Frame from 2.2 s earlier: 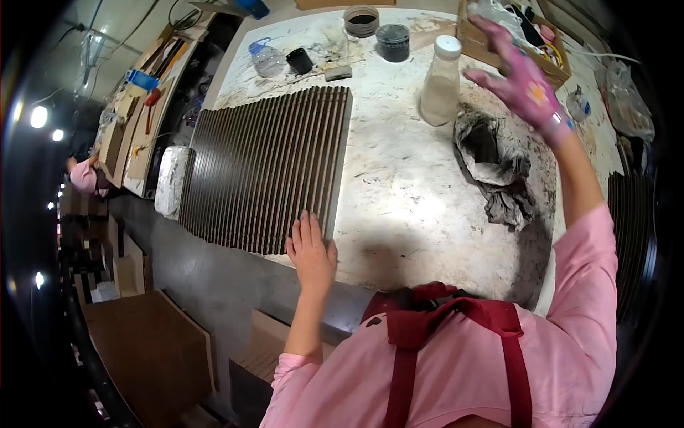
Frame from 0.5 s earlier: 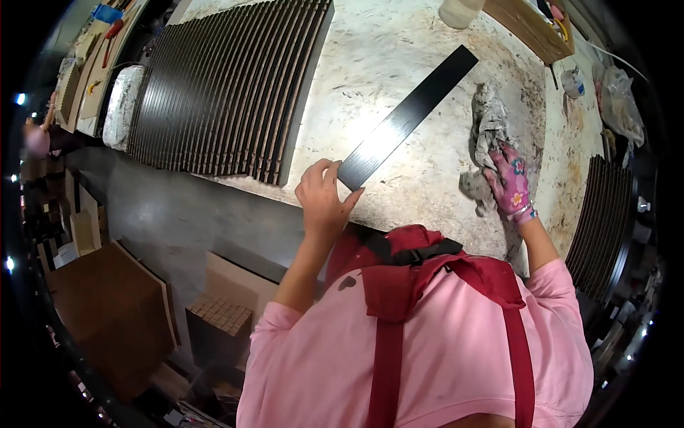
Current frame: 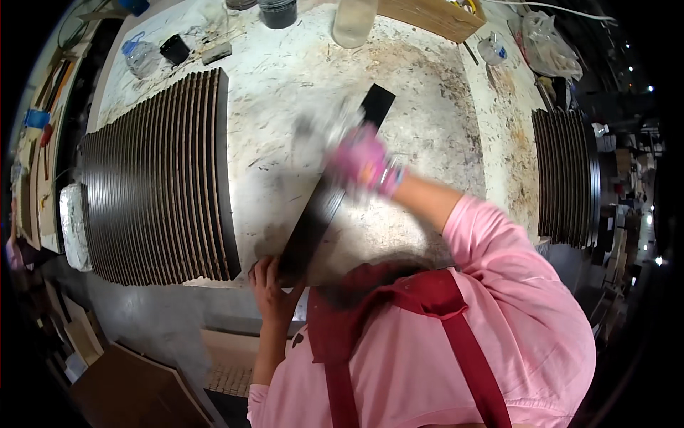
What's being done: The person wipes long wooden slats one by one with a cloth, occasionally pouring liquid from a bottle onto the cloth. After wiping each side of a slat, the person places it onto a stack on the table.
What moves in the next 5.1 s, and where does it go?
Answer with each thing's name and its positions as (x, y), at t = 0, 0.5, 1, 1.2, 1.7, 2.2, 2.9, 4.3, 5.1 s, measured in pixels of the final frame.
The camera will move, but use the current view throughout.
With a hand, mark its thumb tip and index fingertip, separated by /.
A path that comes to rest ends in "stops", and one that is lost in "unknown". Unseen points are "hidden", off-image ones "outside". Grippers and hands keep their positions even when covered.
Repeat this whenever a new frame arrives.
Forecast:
stained grey-white cloth: (331, 131) (389, 73) (413, 78) (397, 79) (395, 82) (398, 82) (355, 123) (430, 91) (311, 190)
long dark wooden slat: (332, 182) (337, 181) (349, 170) (330, 178) (328, 170) (326, 166) (315, 169) (335, 190) (351, 166)
left hand: (300, 279)/(278, 258) (296, 282)/(272, 262) (329, 179)/(324, 159) (353, 120)/(346, 121) (373, 91)/(370, 93) (370, 95)/(368, 98) (274, 256)/(257, 223) (271, 251)/(299, 253) (304, 210)/(327, 205)
right hand: (329, 152)/(330, 145) (390, 82)/(394, 83) (400, 98)/(407, 91) (380, 117)/(388, 97) (382, 115)/(389, 95) (382, 115)/(392, 96) (340, 156)/(340, 148) (417, 67)/(423, 67) (322, 229)/(315, 212)

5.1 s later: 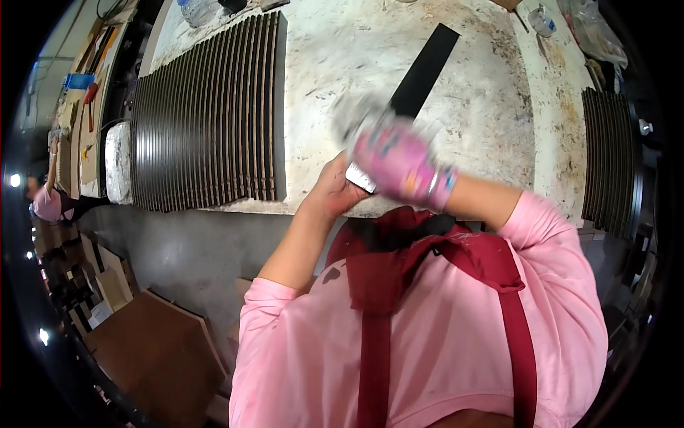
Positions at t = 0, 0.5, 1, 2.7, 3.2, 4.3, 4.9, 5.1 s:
stained grey-white cloth: (363, 120) (370, 153) (444, 136) (444, 136) (444, 136) (516, 104) (550, 83) (409, 99)
long dark wooden slat: (404, 105) (393, 77) (441, 72) (639, 167) hidden hidden hidden hidden
long dark wooden slat: hidden hidden hidden (262, 81) (375, 100) (451, 110) (440, 107) (449, 107)
left hand: (355, 143)/(378, 142) (344, 120)/(365, 120) (417, 152)/(410, 115) (261, 150)/(231, 148) (326, 150)/(323, 151) (398, 184)/(399, 148) (374, 160)/(358, 130) (375, 159)/(359, 129)
right hand: (372, 159)/(366, 141) (390, 191)/(385, 180) (419, 113)/(450, 89) (634, 185)/(640, 182) (462, 167)/(467, 118) (537, 95)/(520, 84) (567, 74)/(549, 71) (419, 115)/(421, 104)

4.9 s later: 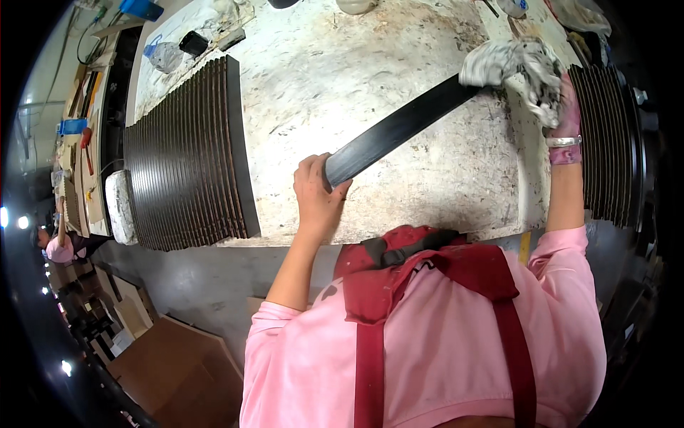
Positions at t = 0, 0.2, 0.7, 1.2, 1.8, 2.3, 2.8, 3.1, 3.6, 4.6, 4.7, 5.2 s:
clear plastic bottle with white cap: (356, 4) (356, 4) (356, 4) (356, 4) (356, 4) outside (372, 117) (397, 142) (391, 122) outside stops
stained grey-white cloth: (522, 77) (369, 122) (380, 107) (508, 68) (485, 136) (497, 152) (463, 142) (474, 161) (463, 145) (513, 108) (512, 99) (325, 141)
long dark wooden slat: (406, 122) (416, 120) (409, 123) (414, 124) (421, 120) (421, 120) (421, 120) (421, 120) (421, 120) (421, 120) (421, 120) (406, 128)
left hand: (348, 185)/(327, 158) (348, 183)/(329, 156) (353, 181)/(332, 152) (352, 181)/(321, 144) (330, 19)/outside (363, 5)/outside (352, 133)/(373, 87) (373, 156)/(412, 115) (348, 134)/(394, 92) (369, 25)/outside (348, 63)/(312, 28) (339, 185)/(306, 147)
right hand: (541, 62)/(521, 62) (382, 137)/(385, 123) (387, 123)/(382, 113) (505, 54)/(508, 48) (504, 161)/(507, 130) (491, 167)/(507, 147) (489, 142)/(472, 111) (488, 140)/(462, 128) (478, 119)/(457, 116) (549, 124)/(529, 103) (546, 110)/(529, 90) (341, 168)/(341, 162)

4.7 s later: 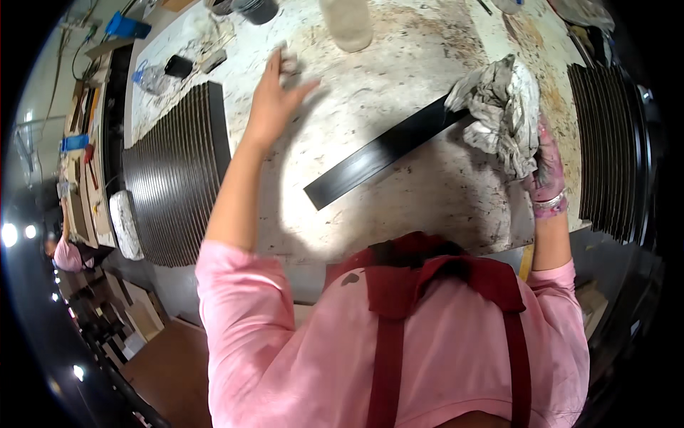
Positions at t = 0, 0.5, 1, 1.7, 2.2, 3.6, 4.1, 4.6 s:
stained grey-white cloth: (500, 113) (307, 165) (374, 132) (312, 160) (391, 130) (495, 93) (500, 81) (499, 80)
long dark wooden slat: (390, 146) (388, 147) (392, 142) (388, 146) (383, 147) (395, 136) (389, 130) (390, 126)
left hand: (321, 86)/(284, 50) (324, 206)/(289, 172) (321, 210)/(287, 177) (321, 203)/(283, 172) (320, 208)/(286, 179) (315, 210)/(302, 180) (438, 85)/(437, 85) (452, 74)/(449, 75)
right hand: (539, 124)/(521, 99) (324, 191)/(325, 184) (380, 146)/(383, 138) (311, 196)/(313, 176) (394, 132)/(391, 118) (482, 83)/(494, 75) (464, 94)/(484, 77) (465, 93)/(483, 75)

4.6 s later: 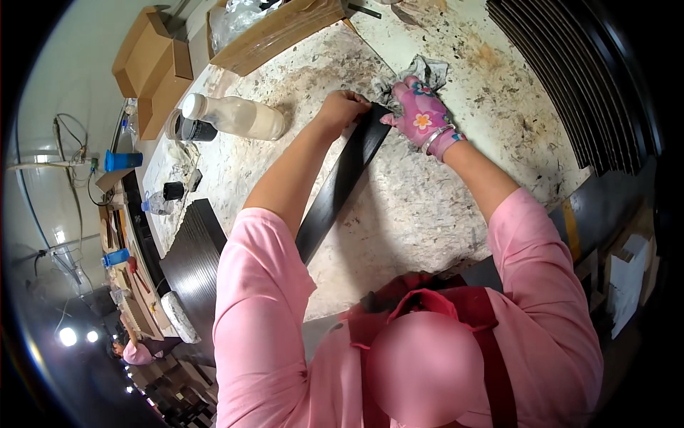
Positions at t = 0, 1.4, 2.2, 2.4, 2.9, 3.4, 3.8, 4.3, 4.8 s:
stained grey-white cloth: (414, 83) (431, 91) (311, 169) (283, 254) (375, 129) (363, 103) (359, 135) (357, 128) (354, 127)
long dark wooden slat: (340, 182) (331, 199) (323, 207) (325, 202) (320, 203) (318, 220) (307, 225) stops
left hand: (371, 105)/(369, 107) (301, 270)/(287, 257) (287, 266)/(307, 257) (288, 271)/(305, 262) (290, 273)/(303, 264) (298, 296)/(303, 290) (292, 245)/(278, 231) (326, 175)/(307, 171) (326, 179)/(310, 164)
right hand: (386, 119)/(397, 89) (417, 72)/(422, 58) (319, 186)/(318, 175) (299, 257)/(297, 250) (366, 138)/(373, 124) (358, 125)/(361, 121) (353, 150)/(329, 127) (342, 156)/(334, 142) (341, 156)/(332, 144)

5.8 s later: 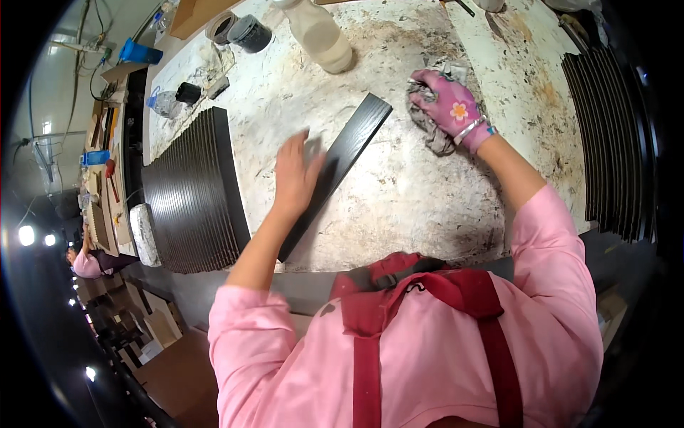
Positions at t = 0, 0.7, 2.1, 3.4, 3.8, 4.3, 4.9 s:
stained grey-white cloth: (439, 105) (386, 103) (439, 87) (482, 150) (479, 164) (354, 148) (492, 141)
long dark wooden slat: hidden hidden (230, 186) (364, 164) (359, 164) (355, 169) (370, 155)
left hand: (325, 156)/(308, 133) (337, 202)/(314, 171) (229, 206)/(203, 202) (322, 196)/(319, 183) (296, 229)/(277, 211) (313, 235)/(289, 210) (326, 211)/(311, 184)
right hand: (401, 104)/(397, 87) (376, 113)/(379, 107) unknown

